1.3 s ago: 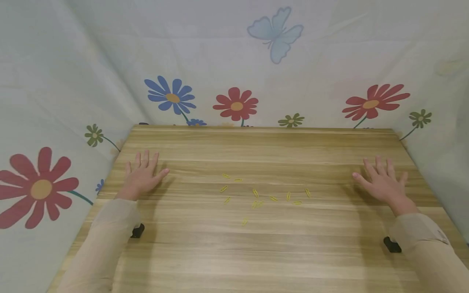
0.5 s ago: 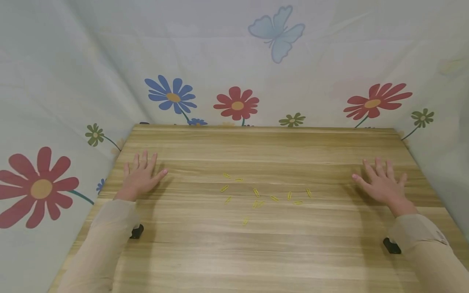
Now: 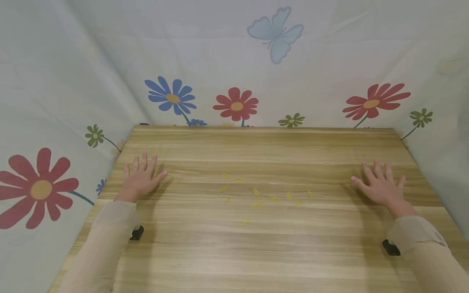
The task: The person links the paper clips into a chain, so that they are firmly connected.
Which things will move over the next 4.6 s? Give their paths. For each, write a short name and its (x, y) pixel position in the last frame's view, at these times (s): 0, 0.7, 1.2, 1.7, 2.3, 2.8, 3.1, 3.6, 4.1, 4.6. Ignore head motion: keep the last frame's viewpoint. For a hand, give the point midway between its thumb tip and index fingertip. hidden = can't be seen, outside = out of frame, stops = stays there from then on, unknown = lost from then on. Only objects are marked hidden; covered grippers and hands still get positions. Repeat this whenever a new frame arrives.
left hand: (158, 163) (158, 164) (167, 161) (181, 161) (193, 165) (203, 169) (210, 170) (219, 172) (224, 174) (224, 176)

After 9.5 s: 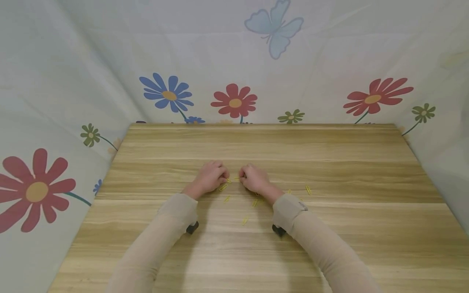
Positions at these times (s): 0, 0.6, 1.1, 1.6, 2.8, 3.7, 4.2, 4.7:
yellow paper clip: (228, 180) (228, 180) (229, 179) (229, 179) (228, 178) (228, 171) (234, 174) (236, 176)

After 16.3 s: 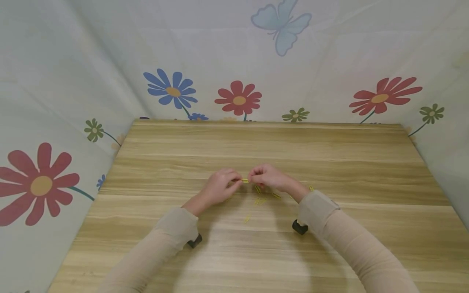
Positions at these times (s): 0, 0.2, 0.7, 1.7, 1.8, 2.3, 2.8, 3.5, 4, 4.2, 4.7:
right hand: (245, 180) (244, 180) (244, 180) (250, 180) (250, 181) (250, 185) (249, 188) stops

